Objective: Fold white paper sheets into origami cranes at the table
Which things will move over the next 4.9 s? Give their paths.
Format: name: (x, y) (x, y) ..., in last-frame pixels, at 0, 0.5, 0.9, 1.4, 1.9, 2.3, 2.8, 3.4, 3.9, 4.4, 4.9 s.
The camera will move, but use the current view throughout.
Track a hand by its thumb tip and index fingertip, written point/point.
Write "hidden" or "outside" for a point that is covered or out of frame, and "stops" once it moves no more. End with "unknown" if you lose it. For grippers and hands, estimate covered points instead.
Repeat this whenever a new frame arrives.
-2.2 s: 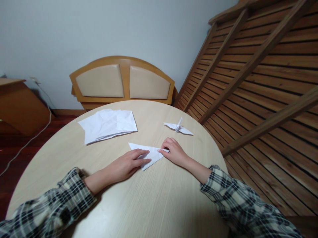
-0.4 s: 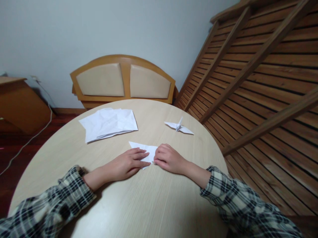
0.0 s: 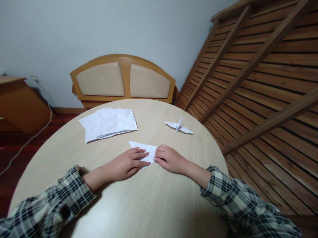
white folded origami paper: (148, 152) (148, 152) (148, 152) (150, 155) (150, 152) (148, 140) (143, 132) (144, 136) (146, 137) (146, 138) (149, 134)
left hand: (139, 166)/(151, 164) (139, 167)/(150, 165) (139, 166)/(151, 165) (142, 172)/(151, 171) (142, 168)/(149, 167) (140, 154)/(142, 149) (146, 137)/(144, 135) (144, 139)/(143, 135) (143, 140)/(143, 134) (143, 141)/(144, 131) (150, 138)/(146, 131)
right hand: (154, 159)/(156, 162) (160, 153)/(163, 159) (164, 150)/(168, 156) (155, 152)/(156, 152) (154, 152)/(157, 151) (155, 147)/(158, 147) (145, 146)/(147, 145) (144, 144)/(147, 139) (150, 138)/(158, 123) (150, 136)/(152, 126) (152, 137)/(150, 127)

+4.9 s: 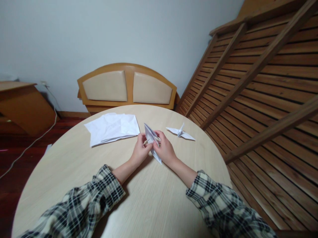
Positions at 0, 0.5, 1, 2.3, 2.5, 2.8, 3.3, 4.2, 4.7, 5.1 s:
white folded origami paper: (152, 139) (150, 137) (150, 138) (152, 143) (149, 147) (148, 149) (145, 149) (145, 148) (149, 143) (150, 138)
left hand: (153, 143)/(148, 136) (154, 140)/(150, 134) (149, 139)/(152, 137) (145, 137)/(148, 137) (144, 135)/(142, 135) (147, 136)/(145, 143) (144, 135)/(142, 141) (143, 135)/(140, 141) (144, 135)/(141, 141) (141, 132)/(138, 140)
right hand: (155, 142)/(153, 133) (158, 139)/(151, 130) (158, 141)/(151, 132) (162, 141)/(158, 135) (160, 142)/(154, 138) (158, 143)/(152, 140) (156, 143)/(150, 142) (147, 146)/(150, 146) (151, 140)/(153, 141) (155, 138)/(156, 138)

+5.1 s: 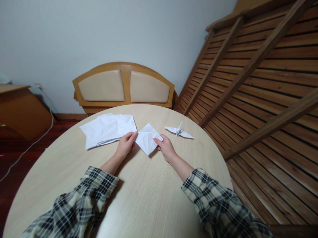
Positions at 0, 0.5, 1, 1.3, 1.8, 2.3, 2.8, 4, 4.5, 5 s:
white folded origami paper: (148, 139) (148, 138) (147, 139) (146, 141) (148, 139) (147, 137) (144, 141) (142, 140) (145, 135) (145, 135)
left hand: (138, 133)/(136, 141) (143, 137)/(138, 148) (144, 140)/(140, 147) (144, 141)/(140, 147) (148, 148)/(145, 149) (144, 143)/(143, 144) (145, 141)/(144, 138) (142, 139)/(142, 138) (144, 142)/(145, 138) (143, 141)/(142, 139)
right hand: (152, 138)/(154, 138) (153, 137)/(154, 137) (151, 139)/(152, 138) (153, 137)/(152, 138) (156, 135)/(154, 137) (152, 138)/(153, 138) (151, 140)/(150, 140) (152, 146)/(149, 140) (157, 144)/(152, 139) (153, 144)/(151, 137)

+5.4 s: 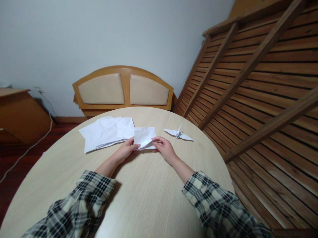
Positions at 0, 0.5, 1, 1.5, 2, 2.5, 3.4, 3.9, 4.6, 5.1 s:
white folded origami paper: (145, 138) (150, 140) (151, 141) (151, 141) (149, 140) (149, 140) (147, 139) (147, 139) (149, 137) (150, 138)
left hand: (142, 146)/(142, 142) (145, 150)/(146, 146) (145, 154)/(148, 145) (145, 155)/(149, 146) (151, 149)/(147, 141) (148, 146)/(147, 142) (146, 145)/(145, 141) (146, 144)/(144, 142) (147, 144)/(145, 146) (148, 146)/(145, 147)
right hand: (152, 143)/(151, 140) (156, 138)/(157, 141) (157, 138)/(159, 140) (156, 138)/(159, 140) (155, 139)/(158, 141) (154, 141)/(158, 143) unknown

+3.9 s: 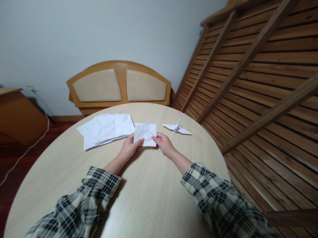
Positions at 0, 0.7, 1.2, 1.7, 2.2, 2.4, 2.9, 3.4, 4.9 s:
white folded origami paper: (146, 134) (148, 132) (149, 133) (152, 131) (152, 132) (148, 136) (149, 138) (150, 140) (152, 146)
left hand: (145, 139)/(143, 137) (145, 139)/(144, 141) (147, 141)/(144, 142) (149, 143)/(147, 149) (149, 144)/(148, 149) (149, 144)/(148, 148) (149, 146)/(147, 148) (139, 135)/(139, 128) (144, 143)/(146, 144)

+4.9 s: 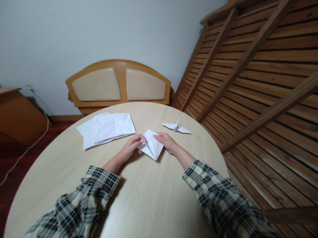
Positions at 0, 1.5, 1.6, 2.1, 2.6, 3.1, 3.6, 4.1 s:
white folded origami paper: (152, 145) (148, 146) (149, 148) (150, 150) (153, 141) (153, 140) (154, 138) (155, 137)
left hand: (144, 142)/(145, 142) (147, 141)/(143, 132) (148, 142)/(144, 132) (149, 143)/(146, 133) (149, 142)/(143, 130) (150, 145)/(148, 137) stops
right hand: (151, 136)/(152, 139) (149, 141)/(150, 144) (149, 141)/(149, 144) (148, 143)/(149, 145) (154, 134)/(153, 134) (154, 133)/(154, 134) (156, 131)/(156, 132) (157, 130)/(157, 131)

